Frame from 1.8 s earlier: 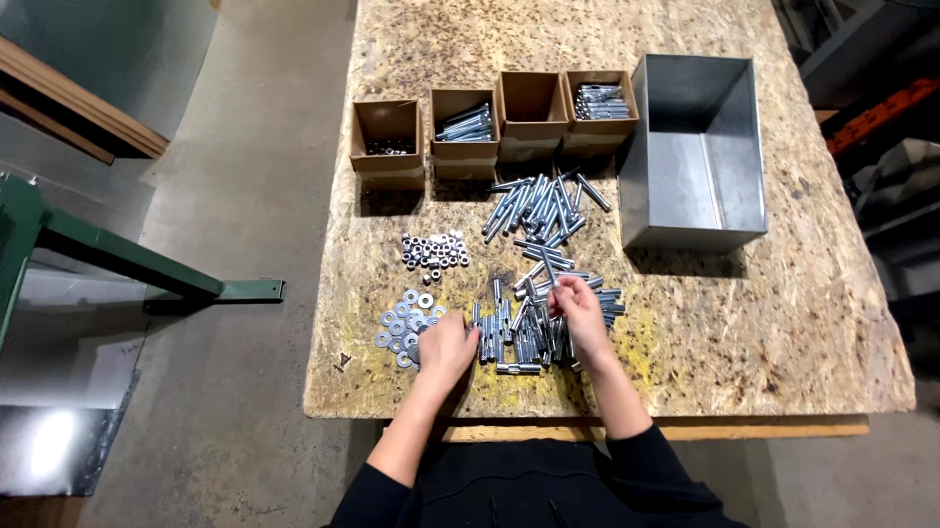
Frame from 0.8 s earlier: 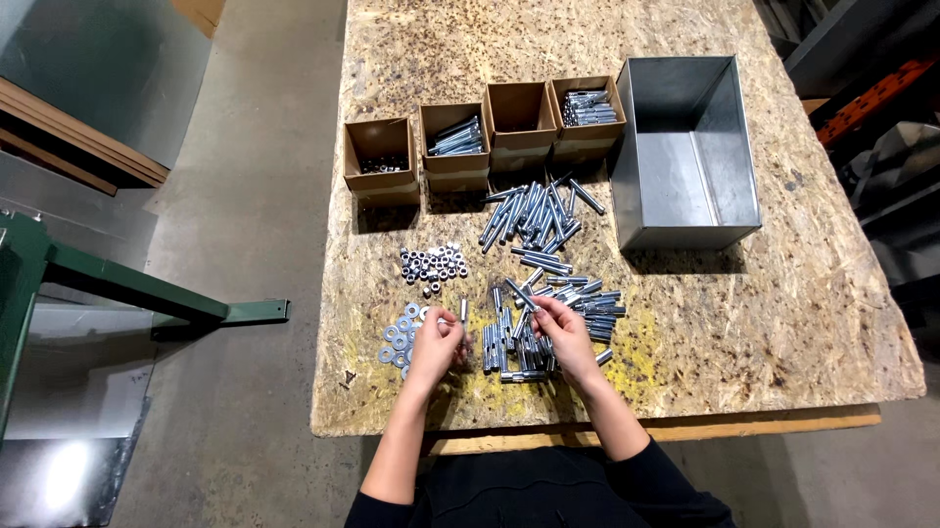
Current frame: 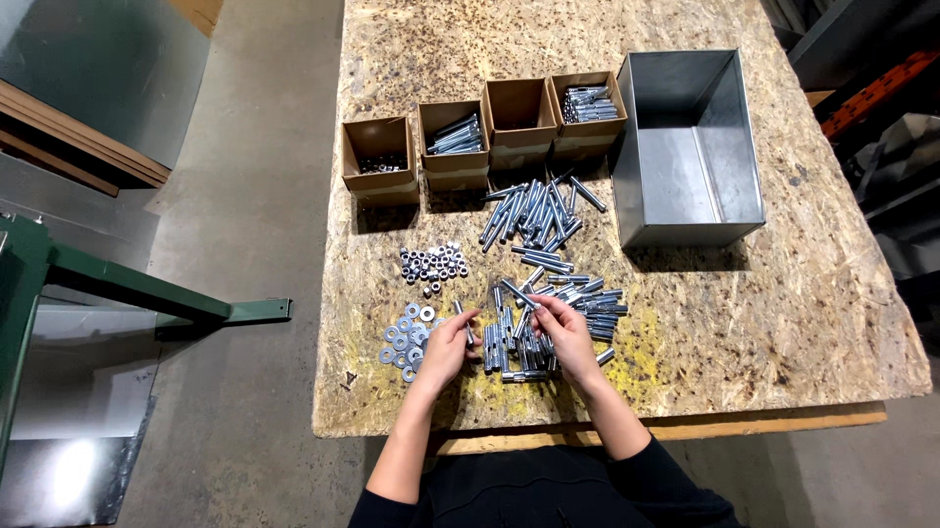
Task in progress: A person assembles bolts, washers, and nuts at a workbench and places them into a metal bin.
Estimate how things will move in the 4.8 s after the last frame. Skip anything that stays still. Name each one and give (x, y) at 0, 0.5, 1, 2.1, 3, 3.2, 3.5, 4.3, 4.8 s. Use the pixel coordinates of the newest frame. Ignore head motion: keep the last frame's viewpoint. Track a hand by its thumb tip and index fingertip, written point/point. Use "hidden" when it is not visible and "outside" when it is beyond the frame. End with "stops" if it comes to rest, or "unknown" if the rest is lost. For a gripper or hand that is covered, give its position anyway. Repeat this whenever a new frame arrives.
steel bolt: (519, 293) (527, 292) (545, 296) (505, 317) (509, 309) (500, 314) stops
metal sleeve tube: (464, 323) (469, 309) (491, 303) (500, 316) (512, 310) (505, 314) stops
flat steel washer: (411, 309) (411, 309) (411, 309) (411, 309) (434, 304) (470, 307) (485, 306) (495, 307) (488, 312)
steel hex nut: hidden hidden hidden hidden hidden hidden hidden (425, 291) (475, 313)
left hand: (462, 330)/(479, 314) (470, 323)/(476, 299) (503, 314)/(500, 296) (489, 323)/(481, 297) (441, 307)/(437, 302) (468, 307)/(468, 300) (485, 319)/(487, 298) (434, 303)/(424, 289) (481, 324)/(472, 308)
right hand: (540, 308)/(528, 296) (551, 307)/(540, 294) (569, 299)/(559, 290) (527, 318)/(513, 316) (523, 318)/(515, 311) stops

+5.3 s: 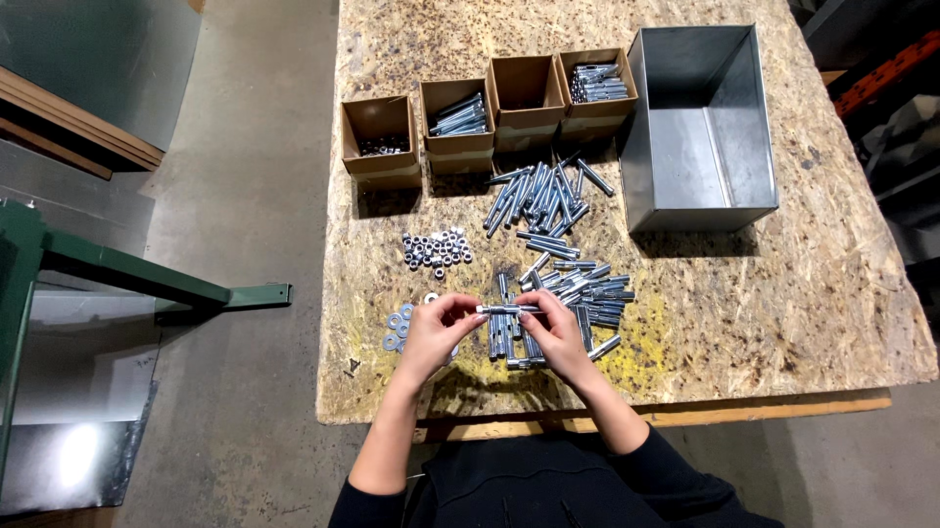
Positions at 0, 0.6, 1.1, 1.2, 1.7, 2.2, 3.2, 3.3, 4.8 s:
steel bolt: (507, 309) (507, 317) (508, 322) (507, 322) (504, 324) (509, 325) (538, 302) (562, 278) (696, 166)
metal sleeve tube: (510, 309) (510, 317) (511, 322) (510, 322) (507, 324) (510, 325) (541, 303) (565, 280) (697, 171)
flat steel washer: (489, 309) hidden hidden hidden hidden hidden hidden hidden (692, 150)
steel hex nut: (480, 309) (484, 317) (485, 322) (482, 321) (481, 322) (489, 325) hidden hidden (691, 145)
left hand: (486, 319)/(482, 305) (480, 319)/(486, 320) (486, 332)/(485, 316) (485, 330)/(485, 315) (480, 321)/(482, 318) (485, 326)/(492, 323) (529, 294)/(523, 299) (551, 273)/(548, 270) (512, 270)/(518, 262)
right hand: (521, 312)/(513, 303) (517, 325)/(509, 316) (521, 326)/(514, 318) (521, 327)/(513, 318) (517, 328)/(509, 318) (520, 327)/(513, 318) (556, 309)/(551, 300) (577, 289)/(575, 277) (646, 124)/(638, 118)

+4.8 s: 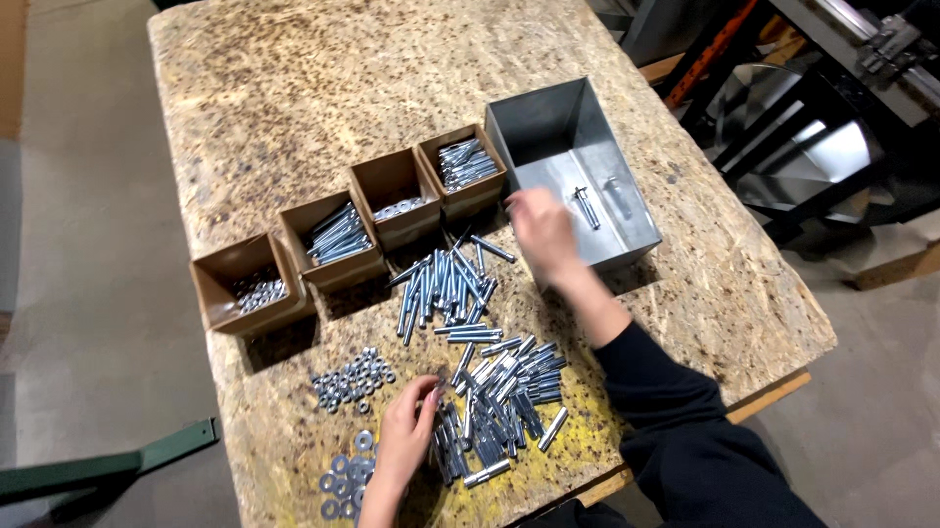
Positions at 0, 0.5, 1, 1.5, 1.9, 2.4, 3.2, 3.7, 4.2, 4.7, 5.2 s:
steel bolt: (493, 248) (483, 244) (498, 273) (501, 407) (460, 454) (456, 464) (443, 433) (430, 436) (428, 431) stops
metal sleeve tube: (486, 474) (486, 474) (487, 474) (444, 473) (432, 453) (437, 470) (448, 429) (434, 433) (432, 427) stops
flat steel washer: (364, 440) (364, 440) (364, 440) (364, 440) (364, 440) (364, 440) (364, 440) (361, 440) (405, 443) (422, 425) (424, 427)
steel hex nut: hidden hidden hidden hidden hidden hidden (358, 413) (358, 413) (358, 413) (359, 409) (405, 428)
left hand: (435, 396)/(440, 380) (409, 441)/(410, 429) (479, 490)/(467, 484) (452, 479)/(452, 473) (421, 479)/(415, 470) (432, 487)/(431, 473) (360, 467)/(346, 453) (371, 444)/(360, 438) (403, 457)/(405, 435) (374, 414)/(360, 407) (406, 435)/(399, 424)
right hand: (520, 206)/(510, 200) (492, 254)/(495, 240) (503, 289)/(500, 287) (517, 424)/(505, 411) (477, 461)/(463, 449) (467, 461)/(450, 452) (461, 433)/(450, 438) (446, 441)/(436, 439) (440, 437)/(431, 433) (446, 432)/(435, 427) (452, 433)/(440, 425)

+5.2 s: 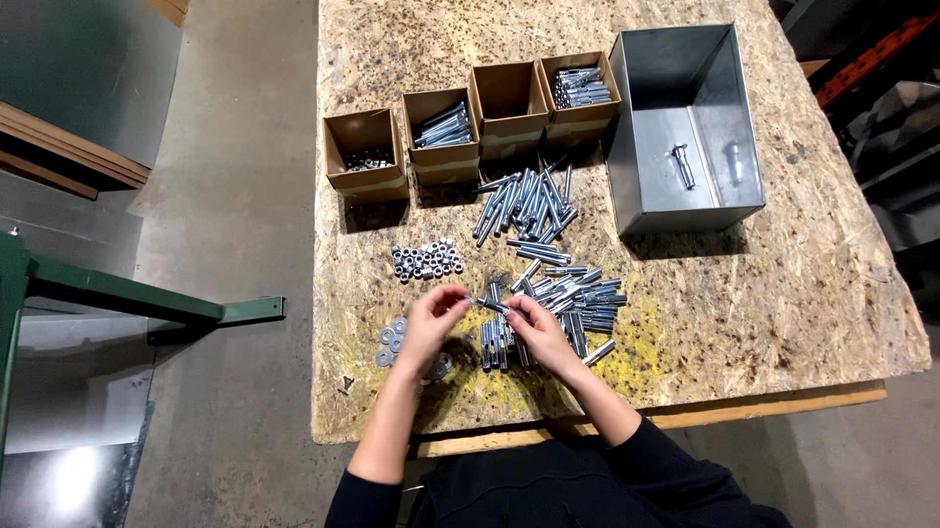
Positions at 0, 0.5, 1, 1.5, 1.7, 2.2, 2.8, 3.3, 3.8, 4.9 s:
steel bolt: (493, 307) (493, 313) (488, 317) (492, 311) (495, 313) (493, 313) (515, 317) (657, 178) (695, 170) (682, 165)
metal sleeve tube: (496, 308) (494, 313) (490, 317) (495, 312) (498, 314) (496, 314) (517, 319) (656, 185) hidden (684, 170)
flat steel washer: (486, 304) (484, 305) (482, 305) (480, 306) (480, 307) (480, 309) hidden hidden hidden (677, 150)
steel hex nut: (470, 299) (475, 312) (471, 317) (476, 305) (482, 307) (475, 307) hidden hidden hidden (676, 145)
left hand: (470, 304)/(466, 295) (472, 312)/(473, 319) (468, 308)/(474, 329) (475, 307)/(481, 293) (480, 309)/(483, 310) (477, 310)/(483, 303) (501, 304)/(494, 316) (507, 271)/(511, 280) (487, 263)/(492, 277) (472, 281)/(477, 279)
right hand: (510, 315)/(501, 307) (507, 319)/(499, 309) (503, 323)/(494, 317) (507, 318)/(499, 319) (508, 318)/(500, 320) (507, 319)/(500, 318) (526, 317)/(521, 330) (646, 198)/(652, 190) (705, 161)/(700, 165) (619, 193)/(615, 190)

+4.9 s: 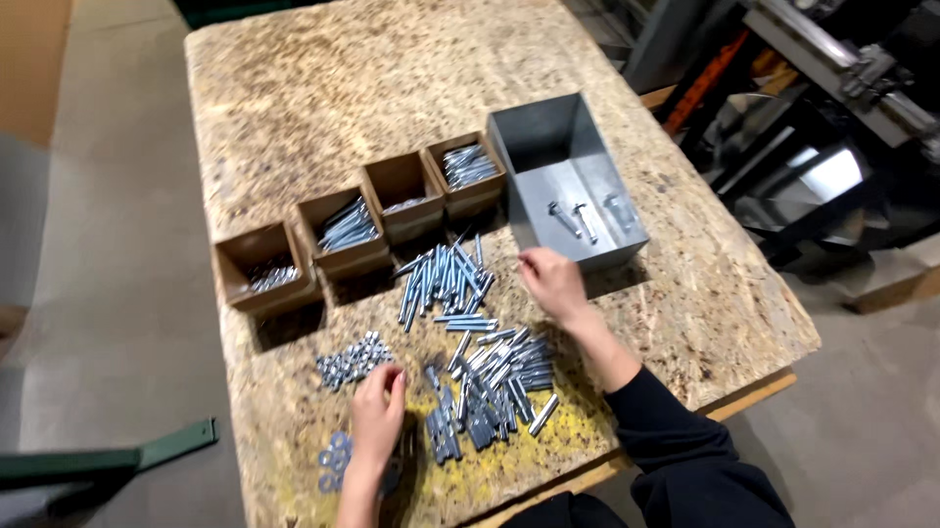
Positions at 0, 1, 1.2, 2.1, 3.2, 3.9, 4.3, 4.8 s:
steel bolt: hidden (483, 317) (485, 349) (450, 397) (432, 394) (431, 397) (427, 401) (426, 405)
metal sleeve tube: (433, 378) (434, 376) (438, 381) (421, 414) (437, 393) (436, 398) (431, 402) (430, 406)
left hand: (402, 380)/(407, 376) (445, 379)/(430, 384) (435, 367)/(427, 373) (422, 419)/(426, 415) (350, 427)/(343, 415) (343, 457)/(332, 450) (348, 458)/(333, 450) (356, 459)/(347, 453)
right hand: (521, 263)/(517, 260) (494, 344)/(493, 341) (497, 372)/(495, 368) (471, 400)/(467, 400) (453, 385)/(448, 386) (450, 400)/(436, 394) (443, 406)/(437, 403) (441, 410)/(437, 405)

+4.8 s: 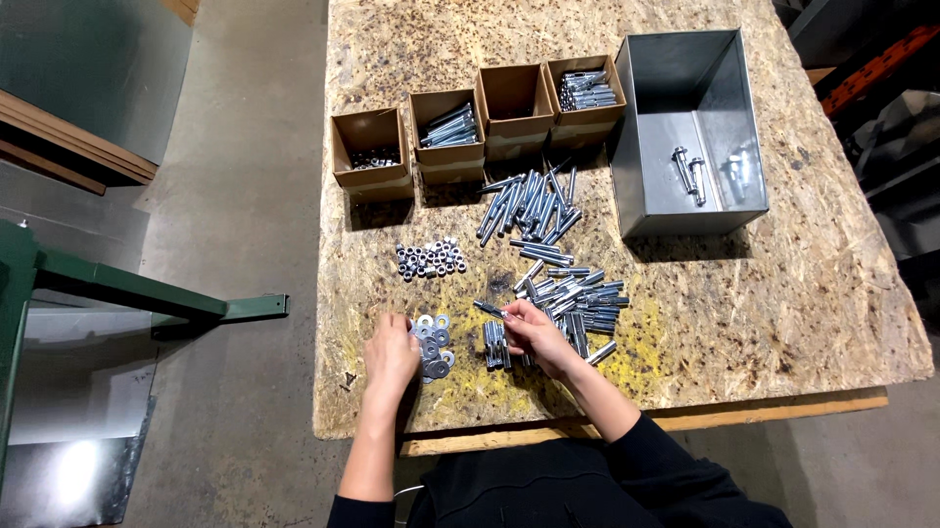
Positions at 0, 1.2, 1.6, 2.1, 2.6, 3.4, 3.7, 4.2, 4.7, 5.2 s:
steel bolt: (492, 309) (481, 320) (486, 314) (482, 313) (493, 301) (513, 293) (507, 304) (511, 311) stops
metal sleeve tube: (496, 311) (486, 321) (491, 315) (487, 314) (497, 304) (516, 295) (510, 306) (512, 311) stops
flat steel washer: (410, 326) (445, 314) (472, 308) (464, 303) (487, 298) (506, 289) (497, 300) (493, 308) stops
steel hex nut: hidden hidden hidden hidden hidden (480, 268) (487, 295) (484, 306) stops
left hand: (416, 341)/(409, 334) (446, 314)/(444, 305) (471, 319)/(473, 298) (460, 309)/(461, 293) (450, 277)/(453, 269) (482, 275)/(483, 270) (488, 298)/(489, 290) (482, 305)/(485, 309) (492, 307)/(495, 291) (484, 300)/(488, 295)
right hand: (506, 317)/(502, 313) (496, 324)/(492, 322) (499, 322)/(495, 318) (487, 324)/(486, 316) (506, 312)/(504, 307) (529, 306)/(526, 300) (524, 314)/(520, 305) (522, 321)/(519, 310) stops

